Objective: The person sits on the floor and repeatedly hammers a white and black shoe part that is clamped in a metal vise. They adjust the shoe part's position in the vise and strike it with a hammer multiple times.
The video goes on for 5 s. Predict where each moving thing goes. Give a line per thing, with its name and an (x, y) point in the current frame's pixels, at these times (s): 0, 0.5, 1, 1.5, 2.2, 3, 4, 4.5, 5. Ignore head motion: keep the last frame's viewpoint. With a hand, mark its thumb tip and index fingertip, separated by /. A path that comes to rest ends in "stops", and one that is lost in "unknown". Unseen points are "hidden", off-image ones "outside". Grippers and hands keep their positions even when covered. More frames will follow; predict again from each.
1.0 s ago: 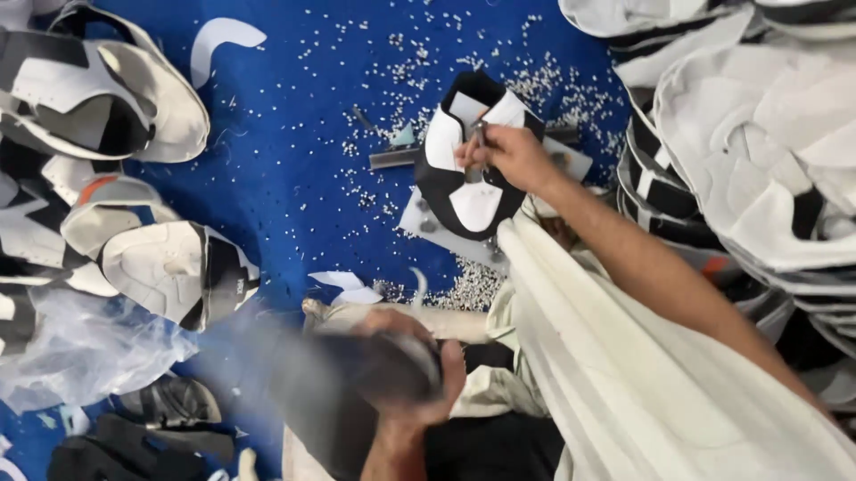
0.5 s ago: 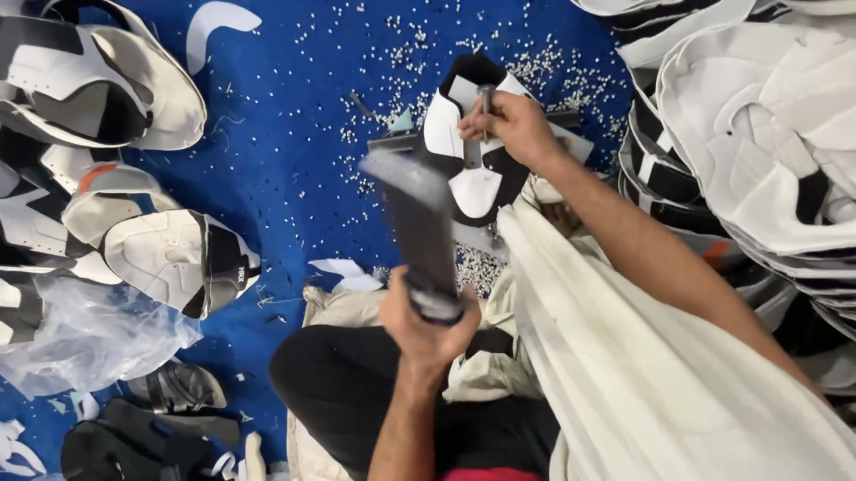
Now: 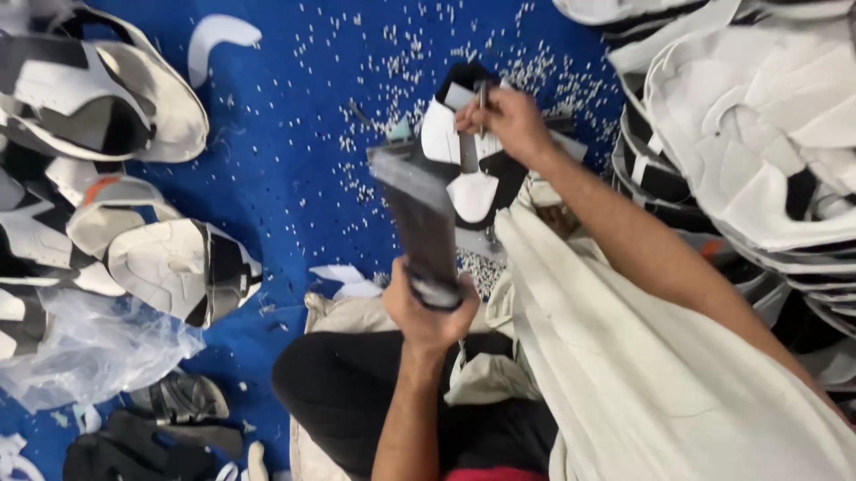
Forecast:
flat metal hammer bar with wrapped handle: (421, 227) (388, 268) (417, 245) (409, 243) (416, 241) (395, 334) (434, 203) (430, 199) (418, 301)
small metal hole punch: (481, 107) (485, 102) (494, 96) (477, 112) (462, 149) (454, 131) hidden hidden hidden
black and white shoe upper: (469, 147) (469, 147) (469, 147) (469, 147) (469, 147) (469, 147) (469, 147) (488, 163) (472, 157)
shoe upper with white lining: (618, 5) (618, 5) (618, 5) (618, 5) (618, 5) (618, 5) (618, 5) (618, 5) outside
left hand: (467, 273)/(433, 261) (463, 276)/(427, 267) (477, 261)/(434, 249) (448, 299)/(422, 290) (453, 292)/(427, 284) (445, 280)/(413, 281) (451, 263)/(425, 255) (445, 270)/(421, 254) (449, 183)/(409, 168)
right hand: (475, 116)/(469, 119) (480, 104)/(474, 106) (487, 96)/(481, 100) (470, 118)/(464, 121) (455, 150)/(444, 146) (456, 145)/(446, 143) (448, 140)/(444, 133) (455, 130)/(446, 126) (595, 38)/(615, 6)

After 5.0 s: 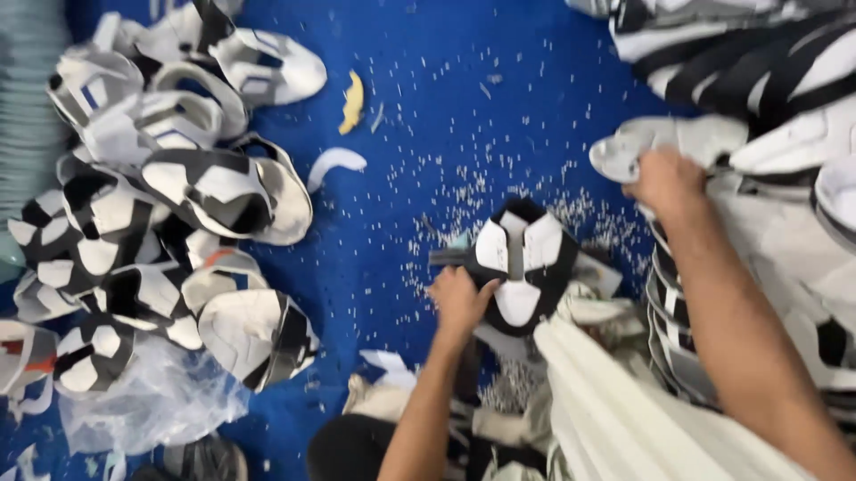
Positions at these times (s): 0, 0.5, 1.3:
black and white shoe upper: (519, 265) (67, 264) (67, 264)
shoe upper with white lining: (662, 144) (491, 195) (497, 211)
left hand: (494, 288)/(461, 271) (475, 322)/(433, 284) (470, 245)/(480, 215)
right hand: (624, 188)/(639, 167) (524, 248)/(519, 241) (527, 215)/(514, 187)

